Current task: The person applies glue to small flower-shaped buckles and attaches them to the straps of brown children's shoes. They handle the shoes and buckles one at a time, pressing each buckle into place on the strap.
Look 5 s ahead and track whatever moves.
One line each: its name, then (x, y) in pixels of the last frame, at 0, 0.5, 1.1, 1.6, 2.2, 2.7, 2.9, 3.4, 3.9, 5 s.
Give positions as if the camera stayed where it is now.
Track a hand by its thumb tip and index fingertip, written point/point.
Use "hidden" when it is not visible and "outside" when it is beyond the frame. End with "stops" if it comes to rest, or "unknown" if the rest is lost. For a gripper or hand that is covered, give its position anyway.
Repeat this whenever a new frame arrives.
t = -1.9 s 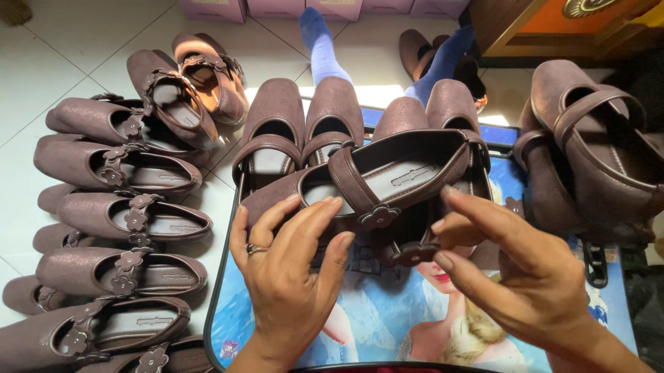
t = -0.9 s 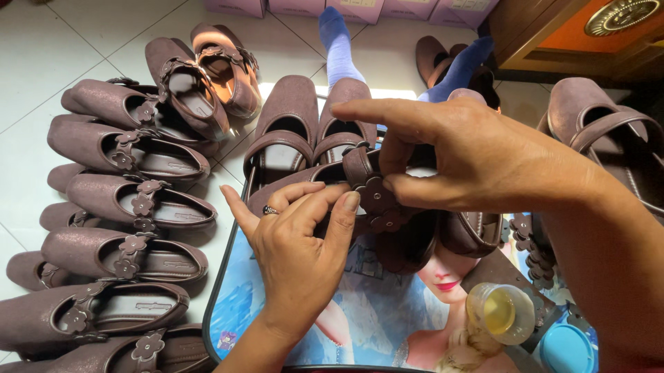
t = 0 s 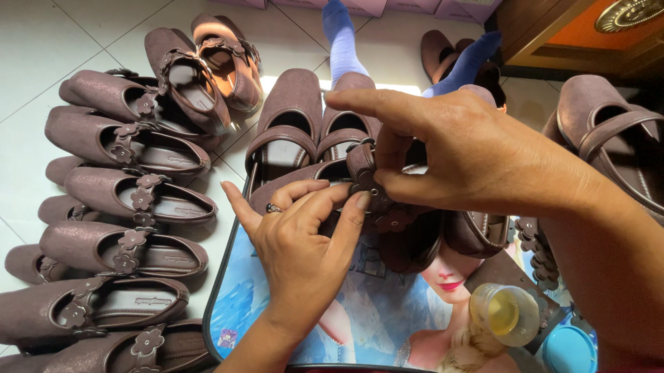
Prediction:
brown strap shoe with flowers: (342, 184) (343, 183) (343, 180) (399, 185) (380, 201) stops
brown flower-shaped buckle: (372, 192) (365, 188) (364, 184) (391, 187) (382, 204) (385, 213) stops
brown flower-shaped buckle: hidden hidden hidden hidden (549, 314) (549, 314) (554, 313) (524, 340) (465, 313) (473, 323)
left hand: (364, 200)/(352, 197) (364, 200)/(352, 201) (364, 201)/(355, 198) (374, 199)/(354, 191) (317, 208)/(311, 205) unknown
right hand: (393, 182)/(335, 89) (384, 194)/(363, 88) (375, 195)/(384, 74) (567, 278)/(652, 189) (562, 348)/(595, 303) (546, 339)/(582, 294) (556, 332)/(596, 295) (545, 366)/(581, 327) (496, 359)/(520, 314) outside/(513, 348)

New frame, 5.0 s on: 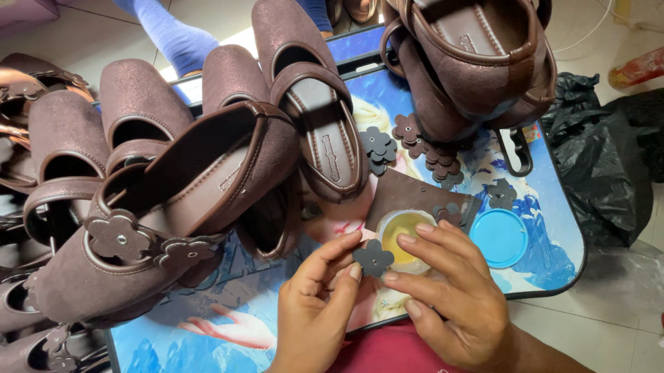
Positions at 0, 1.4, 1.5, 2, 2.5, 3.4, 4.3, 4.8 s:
brown strap shoe with flowers: (166, 207) (166, 207) (166, 207) (166, 207) (203, 182) (180, 246) (196, 244) (200, 242)
brown flower-shaped buckle: (119, 237) (119, 237) (119, 237) (119, 237) (155, 199) (216, 307) (241, 297) (241, 299)
brown flower-shaped buckle: (372, 259) (367, 278) (369, 288) (354, 287) (352, 268) (254, 265) (225, 276) (225, 271)
left hand: (355, 271)/(356, 235) (346, 285)/(350, 248) (345, 293)/(352, 255) (241, 324)/(254, 298) (93, 156)/(82, 111) (167, 302)/(120, 223) (210, 310)/(138, 224) (217, 297)/(145, 224)
right hand: (413, 302)/(398, 277) (404, 281)/(393, 256) (398, 284)/(394, 255) (380, 281)/(389, 221) (380, 265)/(386, 198) (264, 270)/(240, 159) (265, 272)/(274, 171) (264, 276)/(273, 176)

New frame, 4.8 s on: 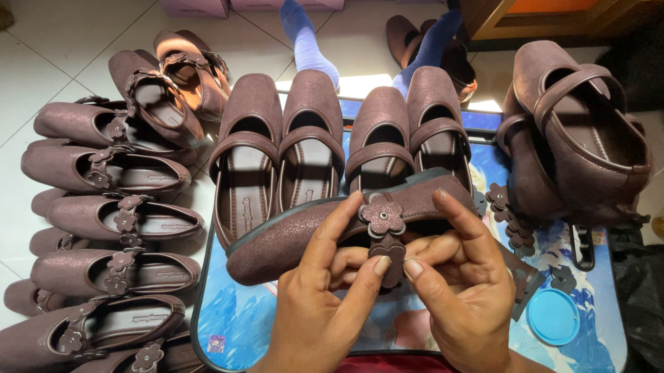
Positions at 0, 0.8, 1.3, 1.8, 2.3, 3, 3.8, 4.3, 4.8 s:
brown strap shoe with flowers: (348, 226) (348, 226) (349, 214) (351, 214) (351, 216) (349, 226) (350, 310) (355, 301) (353, 301)
brown flower-shaped buckle: (390, 277) (388, 277) hidden hidden hidden hidden (349, 294) stops
brown flower-shaped buckle: (387, 252) (385, 251) (380, 237) (384, 234) (383, 237) (374, 249) (355, 344) (351, 337) (348, 336)
left hand: (382, 267)/(350, 196) (383, 266)/(356, 200) (378, 245)/(360, 205) (384, 244)/(364, 195) (385, 244)/(370, 211) (381, 273)/(357, 216) (341, 342)/(292, 257) (356, 344)/(330, 275) (357, 348)/(335, 282)
right hand: (413, 266)/(443, 197) (405, 270)/(437, 203) (387, 298)/(452, 205) (373, 277)/(429, 207) (372, 283)/(429, 209) (418, 323)/(497, 272) (381, 359)/(432, 302) (360, 349)/(381, 313) (360, 351)/(382, 315)

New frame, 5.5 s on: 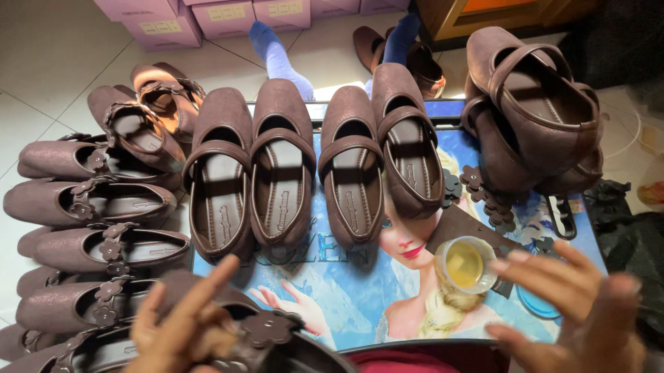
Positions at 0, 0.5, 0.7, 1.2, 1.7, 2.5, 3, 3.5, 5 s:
brown strap shoe with flowers: (249, 332) (206, 140) (223, 139) (229, 156) stops
brown strap shoe: (534, 98) (534, 98) (534, 98) (533, 94) (549, 73) (398, 185) (397, 177) stops
brown flower-shaped buckle: (267, 328) (212, 147) (235, 122) (240, 102) (252, 111) stops
brown flower-shaped buckle: (266, 228) (185, 133) hidden hidden hidden (212, 109) stops
brown flower-shaped buckle: hidden hidden hidden hidden hidden hidden (528, 249) (523, 254) (432, 261)
left hand: (216, 325)/(232, 263) (184, 46)/(189, 3) (196, 15)/(214, 33) (195, 14)/(213, 75) (250, 159)/(207, 100) (325, 237)/(279, 207) unknown
right hand: (477, 322)/(580, 262) (524, 205)/(551, 180) (533, 192)/(546, 169) (537, 188)/(544, 167) (511, 181)/(556, 137) (350, 254)/(347, 224) (514, 261)/(609, 225) (508, 272)/(571, 225) (469, 308)/(486, 272)

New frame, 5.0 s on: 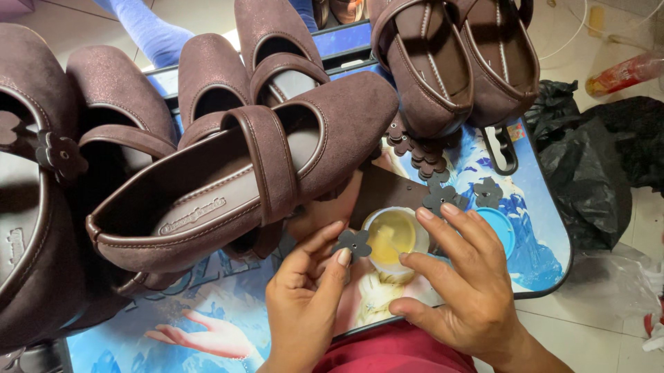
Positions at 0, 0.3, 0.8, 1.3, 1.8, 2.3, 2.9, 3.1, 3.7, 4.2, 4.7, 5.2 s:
brown strap shoe: (244, 174) (244, 174) (244, 174) (244, 174) (244, 174) (244, 174) (255, 182) (254, 176) (257, 159) (256, 162) (256, 161) (263, 159)
brown flower-shaped buckle: (354, 245) (360, 245) (357, 245) (358, 254) (361, 258) (362, 285) (317, 205) (305, 198) (284, 188) (279, 191) (276, 190) (283, 197)
left hand: (345, 258)/(339, 228) (340, 255)/(339, 223) (334, 256)/(333, 221) (335, 258)/(327, 216) (336, 258)/(331, 216) (345, 272)/(347, 226) (292, 245)/(210, 170) (305, 236)/(212, 147) (276, 204)/(207, 128) (284, 202)/(210, 120) (286, 197)/(224, 112) (253, 178)/(220, 87)
right hand: (390, 307)/(408, 254) (398, 341)/(413, 294) (381, 280)/(355, 256) (384, 276)/(363, 250) (405, 265)/(393, 236) (383, 283)/(396, 274) (346, 208)/(357, 115) (332, 199)/(345, 108) (317, 191)/(333, 110) (309, 194)/(328, 109) (486, 230)/outside (494, 230)/(619, 195)

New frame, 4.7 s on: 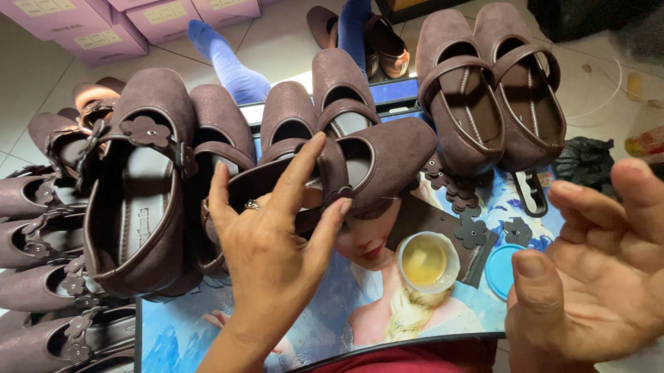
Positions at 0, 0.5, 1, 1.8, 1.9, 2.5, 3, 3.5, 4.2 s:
brown strap shoe: (327, 174) (333, 173) (335, 185) (322, 158) (318, 165) stops
brown flower-shaped buckle: (340, 197) (344, 203) (373, 198) (314, 125) stops
brown flower-shaped buckle: (471, 232) (471, 232) (477, 224) (482, 237) (481, 248) (367, 273) (362, 284) (385, 290) (388, 294)
left hand: (344, 204)/(316, 137) (323, 187)/(313, 121) (326, 165)/(313, 140) (314, 182)/(294, 157) (348, 222)/(327, 189) (366, 280)/(366, 263) (359, 290)/(361, 270) (370, 296)/(365, 251) (370, 297)/(358, 248)
right hand: (506, 248)/outside (519, 263)/(633, 235) (477, 238)/(525, 185) (495, 237)/(550, 192) (496, 247)/(563, 200) (418, 300)/(428, 257) (416, 312)/(432, 269) (427, 327)/(422, 302) (409, 321)/(392, 299)

